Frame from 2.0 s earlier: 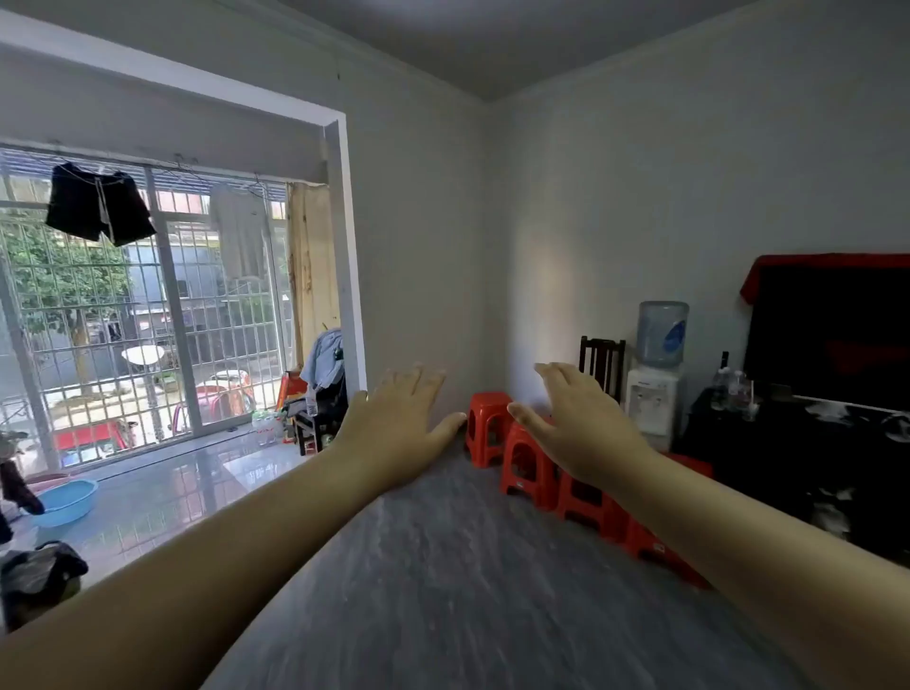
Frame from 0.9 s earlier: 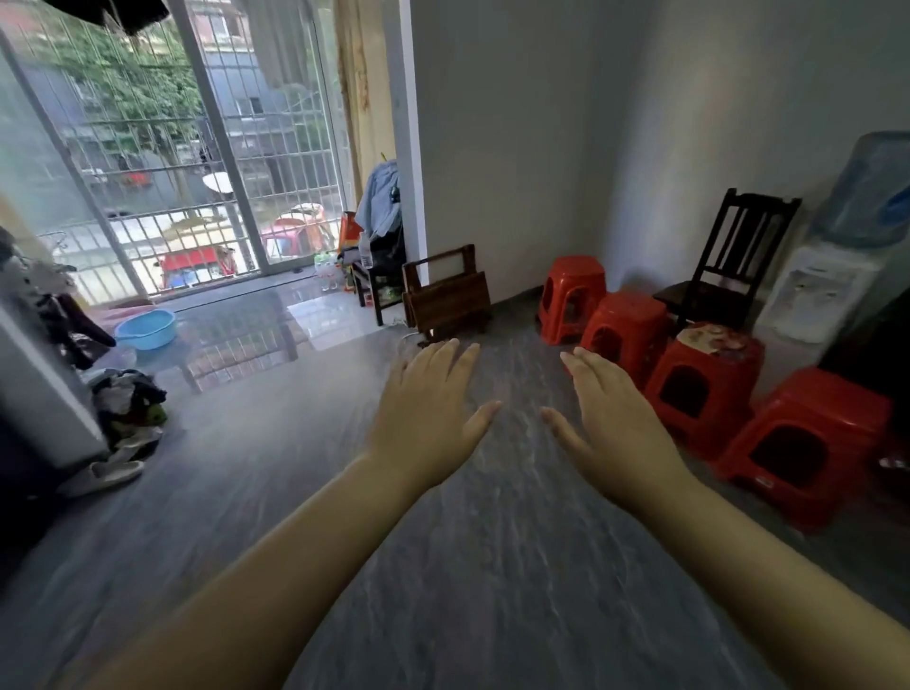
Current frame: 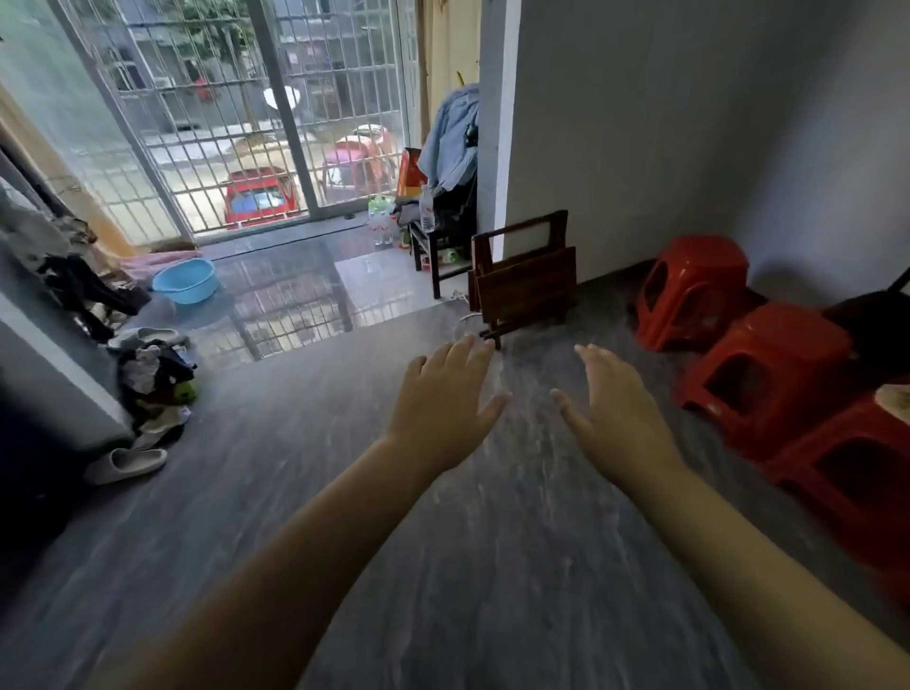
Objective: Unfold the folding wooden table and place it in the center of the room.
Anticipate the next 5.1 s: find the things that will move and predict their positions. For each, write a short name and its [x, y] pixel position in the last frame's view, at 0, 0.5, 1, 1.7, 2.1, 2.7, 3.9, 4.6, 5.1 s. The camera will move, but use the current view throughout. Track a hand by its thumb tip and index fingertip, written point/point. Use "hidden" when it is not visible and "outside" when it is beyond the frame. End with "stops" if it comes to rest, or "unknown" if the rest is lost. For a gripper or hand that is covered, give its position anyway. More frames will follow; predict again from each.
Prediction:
folding wooden table: [523, 282] [523, 282] [523, 282] [523, 282] [523, 282] [538, 267] [543, 325] [529, 372] [514, 433]
left hand: [509, 387]/[489, 333] [509, 253]/[497, 224] [494, 194]/[482, 177] [477, 200]/[470, 191] [480, 228]/[474, 219] [485, 239]/[483, 235] [522, 303]/[518, 295] [530, 382]/[522, 375] [550, 470]/[533, 462]
right hand: [552, 389]/[581, 339] [542, 250]/[557, 230] [523, 197]/[531, 185] [487, 200]/[490, 195] [484, 229]/[483, 219] [491, 235]/[496, 232] [524, 296]/[524, 297] [523, 361]/[525, 363] [522, 436]/[522, 436]

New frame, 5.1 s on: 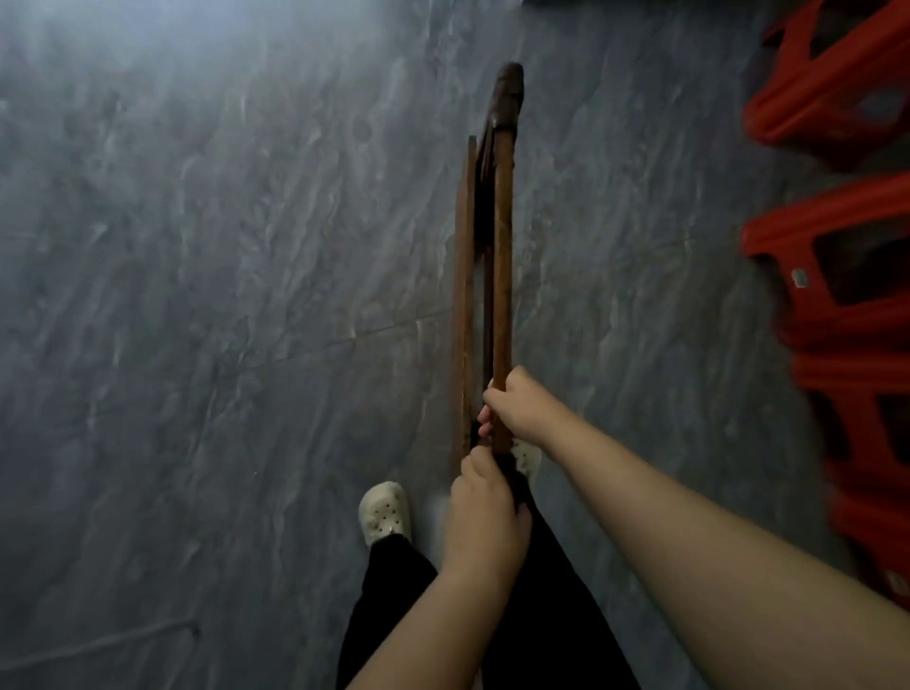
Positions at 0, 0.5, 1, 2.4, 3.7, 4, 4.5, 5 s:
folding wooden table: [486, 277] [476, 336] [487, 333] [497, 342] [315, 376] [324, 374] [341, 375] [345, 375]
left hand: [522, 489]/[493, 455] [550, 571]/[508, 527] [576, 569]/[531, 518] [486, 437]/[497, 425] [375, 502]/[320, 496] [384, 499]/[327, 491] [398, 497]/[339, 493] [396, 483]/[336, 484]
right hand: [486, 389]/[488, 386] [489, 464]/[492, 453] [507, 442]/[510, 376] [538, 433]/[538, 371] [513, 425]/[485, 392] [501, 429]/[472, 400] [501, 423]/[489, 419] [533, 430]/[511, 428]

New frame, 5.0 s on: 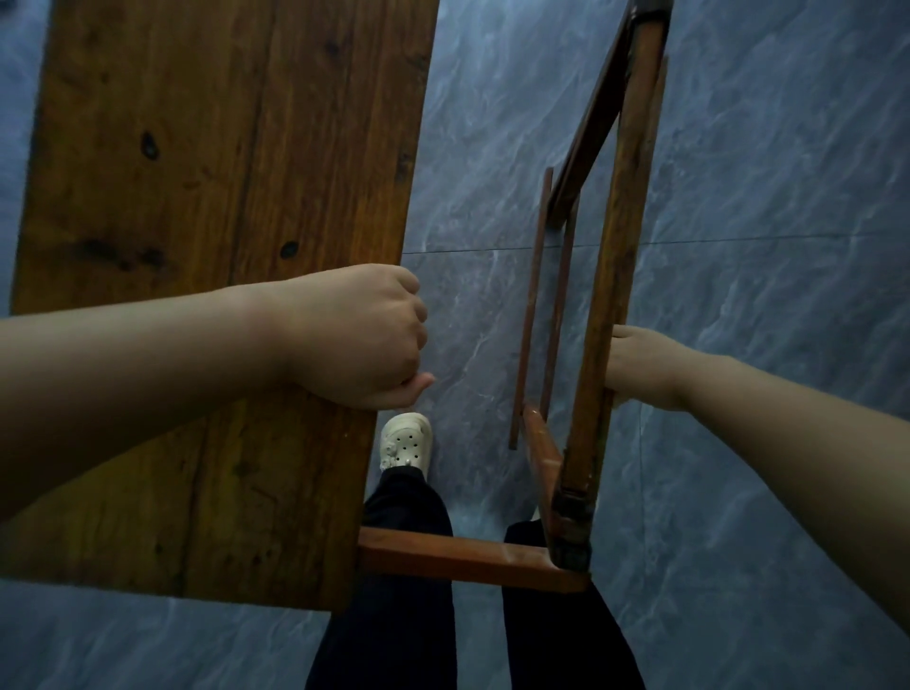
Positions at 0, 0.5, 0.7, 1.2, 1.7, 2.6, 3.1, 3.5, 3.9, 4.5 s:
folding wooden table: [405, 263] [504, 273] [568, 285] [640, 317] [633, 335] [679, 333] [726, 344] [741, 329] [740, 326] [729, 330]
left hand: [438, 369]/[363, 351] [447, 375]/[372, 352] [448, 382]/[373, 359] [463, 418]/[392, 404] [532, 446]/[464, 426] [644, 451]/[578, 433] [689, 442]/[620, 429] [706, 445]/[639, 430] [662, 451]/[640, 422] [687, 461]/[635, 435]
right hand: [611, 387]/[583, 379] [721, 443]/[689, 401] [771, 481]/[750, 429] [792, 458]/[880, 463] [714, 455]/[783, 469] [675, 447]/[735, 462] [721, 442]/[784, 466] [728, 438]/[775, 457] [750, 430]/[785, 362] [735, 425]/[788, 337]

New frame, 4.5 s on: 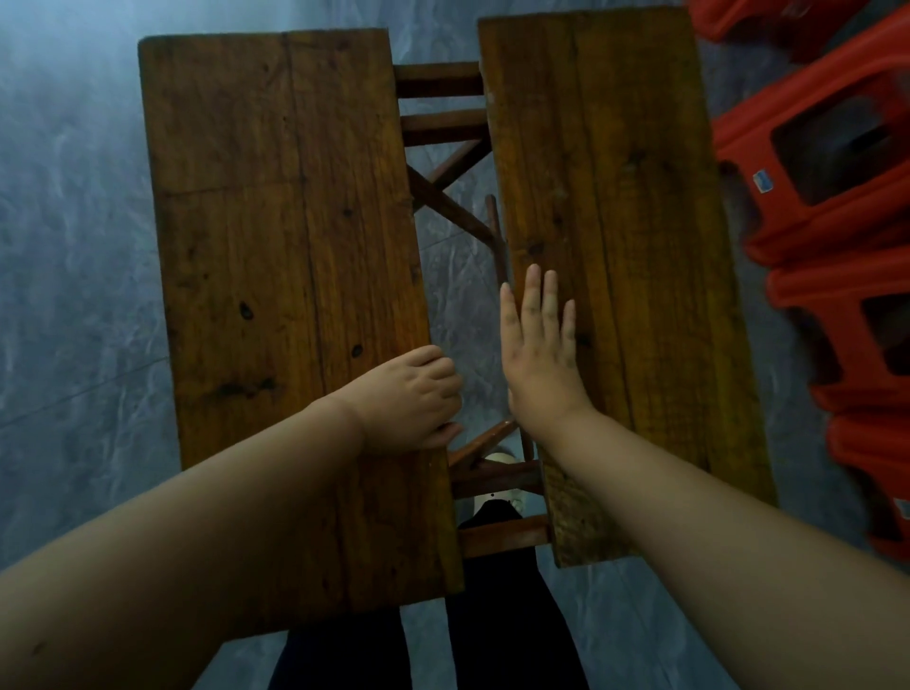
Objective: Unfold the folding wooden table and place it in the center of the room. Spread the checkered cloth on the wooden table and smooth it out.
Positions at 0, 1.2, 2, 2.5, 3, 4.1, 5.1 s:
folding wooden table: [466, 292] [444, 312] [445, 310] [398, 288] [380, 278] hidden hidden
left hand: [467, 421]/[435, 414] [421, 418]/[424, 353] [344, 409]/[248, 401] [307, 399]/[212, 409] [276, 391]/[174, 396] unknown
right hand: [520, 368]/[511, 280] [501, 380]/[523, 330] [553, 321]/[617, 273] [483, 273]/[532, 202] [472, 296]/[511, 198] unknown

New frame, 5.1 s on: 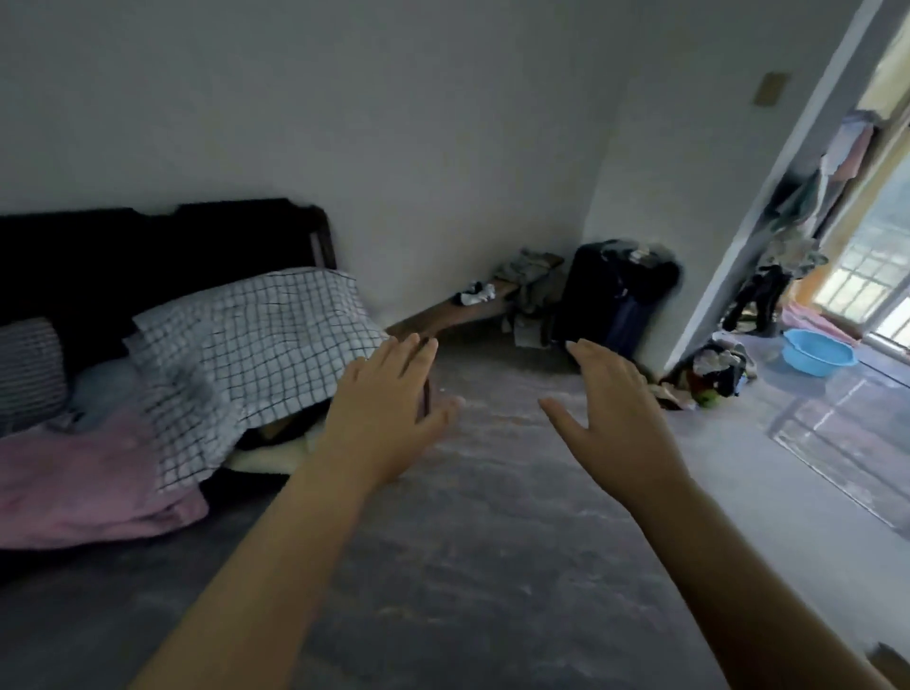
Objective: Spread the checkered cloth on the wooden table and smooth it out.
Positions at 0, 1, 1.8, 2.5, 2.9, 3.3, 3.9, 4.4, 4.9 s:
white checkered cloth: [249, 356] [249, 356] [249, 356] [303, 342] [315, 339] [343, 350] [453, 437] [620, 650] outside
left hand: [462, 392]/[432, 332] [357, 350]/[344, 328] [332, 391]/[340, 368] [305, 373]/[310, 351] [327, 341]/[336, 326] [368, 345]/[377, 326] [482, 455]/[491, 423] [573, 670]/[596, 617] outside
right hand: [539, 395]/[569, 337] [391, 344]/[395, 326] [398, 377]/[383, 356] [404, 325]/[386, 314] [440, 315]/[417, 301] [498, 332]/[470, 311] [652, 421]/[609, 392] [867, 684]/[785, 621] outside

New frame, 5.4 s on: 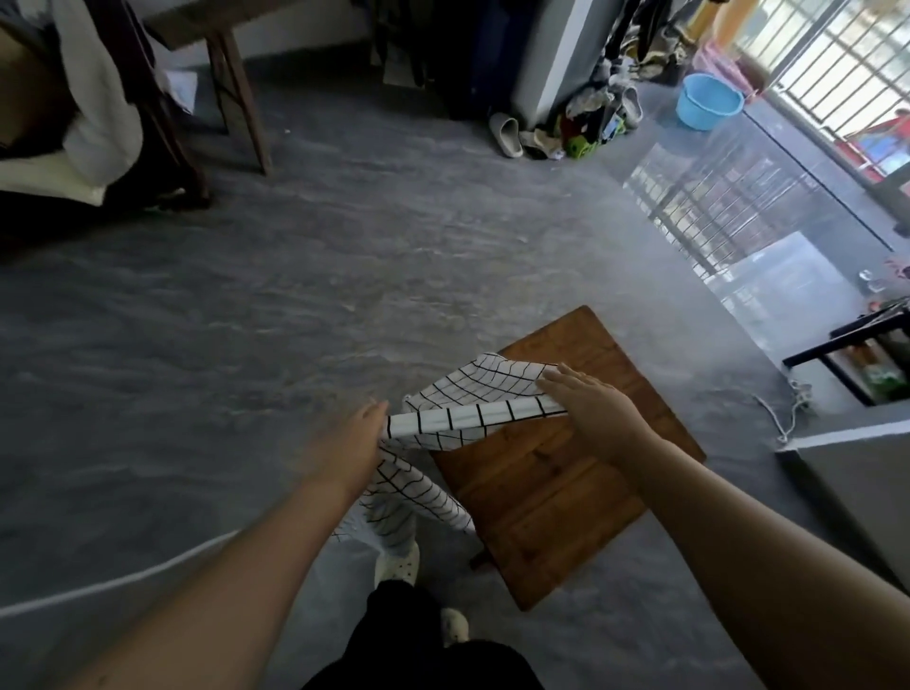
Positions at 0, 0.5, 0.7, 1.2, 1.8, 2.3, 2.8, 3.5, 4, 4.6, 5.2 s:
white checkered cloth: [427, 448] [460, 385] [487, 358] [495, 319] [414, 346] [445, 329] [539, 326] [548, 368] [538, 376] [538, 375] [556, 398]
left hand: [361, 432]/[383, 393] [415, 379]/[416, 343] [458, 350]/[453, 325] [477, 293]/[470, 292] [330, 355]/[326, 353] [390, 351]/[385, 350] [538, 345]/[523, 327] [501, 421]/[482, 390] [459, 435]/[446, 403] [430, 441]/[432, 415] [490, 521]/[483, 489]
right hand: [580, 402]/[537, 361] [592, 302]/[538, 284] [600, 270]/[556, 260] [608, 229]/[572, 220] [479, 245]/[445, 240] [525, 224]/[488, 228] [668, 255]/[633, 247] [647, 376]/[626, 357] [641, 392]/[626, 376] [641, 384]/[628, 364] [695, 390]/[661, 374]

